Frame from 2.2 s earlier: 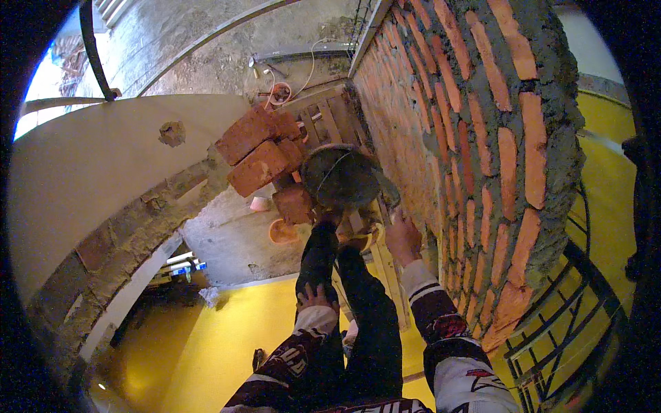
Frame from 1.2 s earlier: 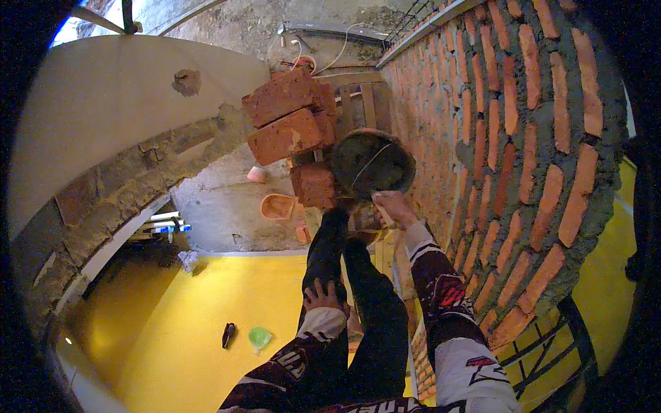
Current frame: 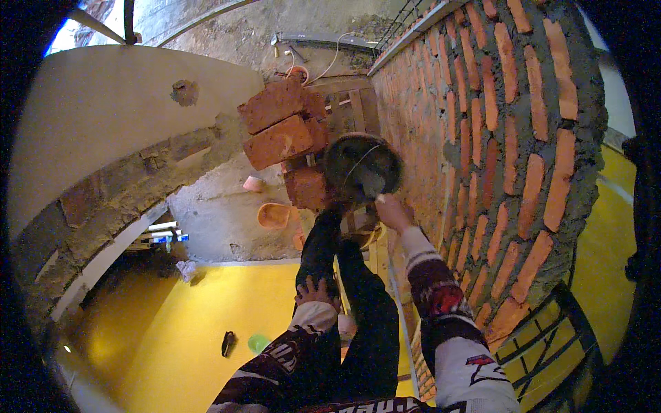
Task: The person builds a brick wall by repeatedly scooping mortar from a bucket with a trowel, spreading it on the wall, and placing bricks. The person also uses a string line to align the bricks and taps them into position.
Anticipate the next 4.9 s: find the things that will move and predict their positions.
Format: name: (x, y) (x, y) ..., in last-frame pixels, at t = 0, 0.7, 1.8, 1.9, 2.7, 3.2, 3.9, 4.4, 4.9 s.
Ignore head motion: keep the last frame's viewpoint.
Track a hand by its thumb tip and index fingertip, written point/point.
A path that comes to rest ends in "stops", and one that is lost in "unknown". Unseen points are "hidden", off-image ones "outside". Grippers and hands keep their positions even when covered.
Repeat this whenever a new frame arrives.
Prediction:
steel trowel with wooden handle: (374, 189) (361, 190) (362, 191) (364, 193) (360, 191) (374, 199) (514, 306) (507, 324) (505, 313)
left hand: (336, 300)/(320, 279) (333, 306)/(319, 283) (329, 306)/(315, 283) (329, 306)/(315, 283) (327, 305)/(314, 283) (320, 299)/(306, 276) (319, 273)/(313, 249) (309, 266)/(305, 243) (314, 278)/(308, 257)
right hand: (377, 203)/(382, 204) (365, 202)/(371, 201) (365, 202)/(369, 199) (366, 204)/(369, 200) (365, 198)/(371, 198) (375, 220)/(383, 214) (499, 333)/(504, 326) (471, 340)/(484, 337) (468, 338)/(475, 331)

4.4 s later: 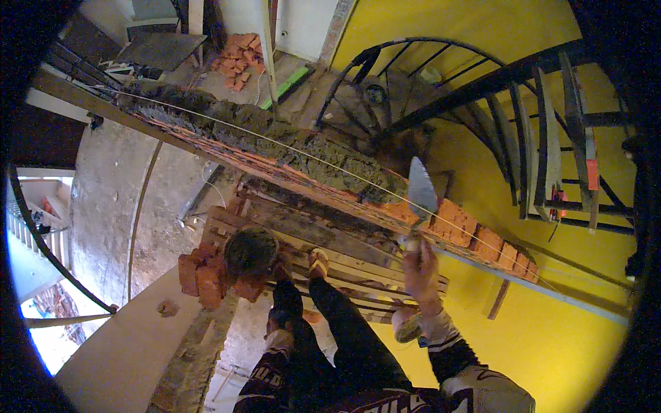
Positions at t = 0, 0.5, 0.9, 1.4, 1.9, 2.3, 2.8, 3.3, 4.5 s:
steel trowel with wooden handle: (420, 201) (391, 206) (317, 243) (274, 235) (279, 250) (278, 257) (338, 175) (337, 194) (277, 89)
left hand: (289, 322)/(278, 313) (292, 326)/(282, 319) (302, 332)/(290, 327) (306, 355)/(297, 357) (307, 348)/(300, 349) (302, 351)/(295, 351) (290, 339)/(282, 337) (283, 341)/(274, 340) (297, 348)/(295, 347)
right hand: (401, 253)/(417, 234) (383, 259)/(390, 246) (338, 263)/(342, 253) (278, 242)/(282, 239) (283, 252)/(289, 243) (297, 262)/(306, 260) (346, 198)/(351, 173) (361, 259)/(369, 228) (274, 69)/(286, 78)

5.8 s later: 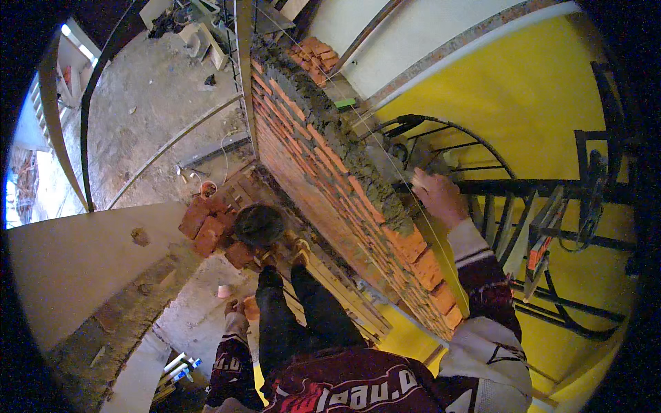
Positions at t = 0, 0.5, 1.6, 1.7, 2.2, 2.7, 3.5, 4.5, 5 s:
steel trowel with wooden handle: (401, 171) (404, 199) (401, 171) (385, 145) (355, 160) (373, 233) (269, 121) (273, 228) (287, 235)
left hand: (241, 303)/(237, 300) (238, 307)/(235, 307) (249, 316)/(245, 315) (248, 320)/(244, 320) (263, 327)/(258, 326) (256, 333)/(251, 331) (276, 345)/(267, 343) (310, 334)/(282, 329) (296, 329)/(279, 326)
right hand: (415, 187)/(415, 173) (422, 213)/(422, 199) (410, 167)/(413, 178) (392, 137)/(395, 148) (368, 195)/(364, 191) (346, 245)/(341, 244) (251, 150)/(264, 143) (280, 236)/(283, 235) (300, 242)/(300, 238)

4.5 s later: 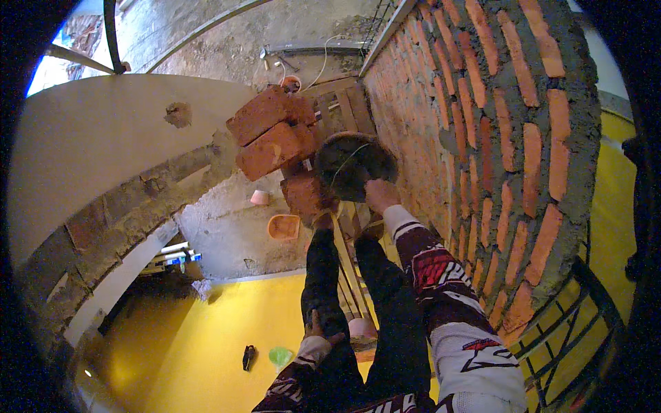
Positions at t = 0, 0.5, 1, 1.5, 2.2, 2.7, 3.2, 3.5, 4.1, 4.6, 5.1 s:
steel trowel with wooden handle: (365, 176) (379, 195) (562, 199) (605, 149) (540, 230) (374, 174) (366, 189) (396, 188) (599, 104) (515, 168) (379, 173)
left hand: (342, 336)/(310, 310) (329, 320)/(307, 302) (330, 304)/(314, 289) unknown
right hand: (369, 192)/(373, 190) (394, 216)/(395, 208) (559, 243)/(563, 216) (588, 205)/(608, 185) (528, 276)/(547, 251) (381, 183)/(387, 183) (380, 203)/(386, 200) (422, 219)/(418, 211) (583, 159)/(604, 142) (505, 225)/(519, 195) (374, 187)/(384, 168)

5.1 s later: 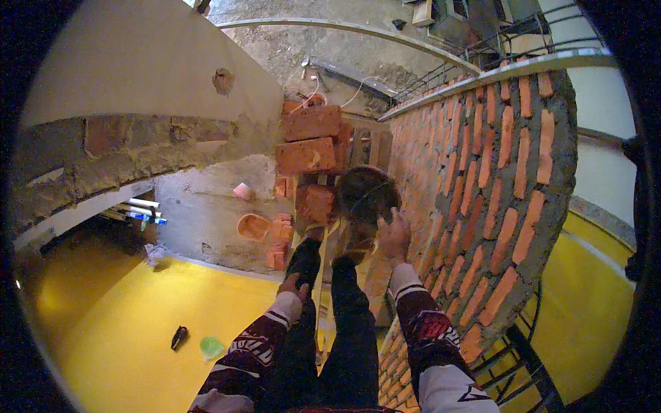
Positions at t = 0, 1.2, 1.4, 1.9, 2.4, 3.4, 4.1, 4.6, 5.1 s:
red clay brick: (311, 123) (315, 127) (328, 121) (546, 136) (571, 103) stops
left hand: (306, 286)/(296, 274) (321, 296)/(304, 278) (321, 302)/(304, 280) (321, 285)/(306, 263) (319, 278)/(308, 255) (328, 297)/(314, 277) (325, 300)/(309, 282) (325, 299)/(310, 278) (325, 309)/(310, 291)
right hand: (381, 218)/(394, 207) (327, 122)/(311, 114) (336, 134)/(325, 110) (527, 172)/(552, 145) (558, 117)/(578, 109) (565, 107)/(577, 95) (568, 110)/(579, 95) (568, 103)/(583, 98) (316, 165)/(314, 152)

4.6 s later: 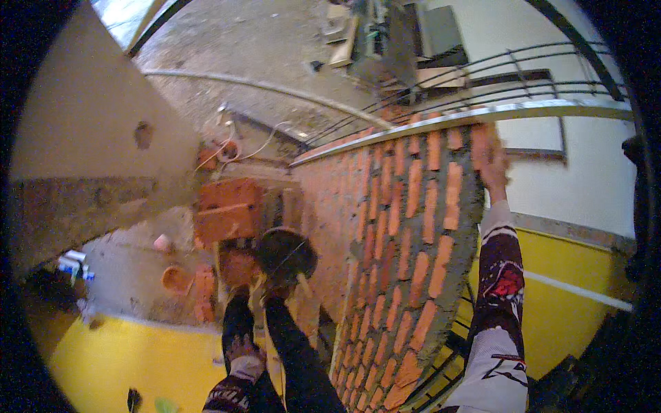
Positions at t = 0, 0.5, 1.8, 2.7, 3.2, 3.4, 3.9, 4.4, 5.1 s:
red clay brick: (225, 223) (222, 224) (486, 226) (482, 219) stops
right hand: (478, 149)/(496, 140) (234, 233)/(231, 221) (477, 232)/(495, 214) (475, 227)/(492, 208) (485, 207)/(503, 195) (485, 167)/(504, 161) (475, 162)/(486, 154) (264, 246)/(266, 222) (254, 228)/(242, 212)

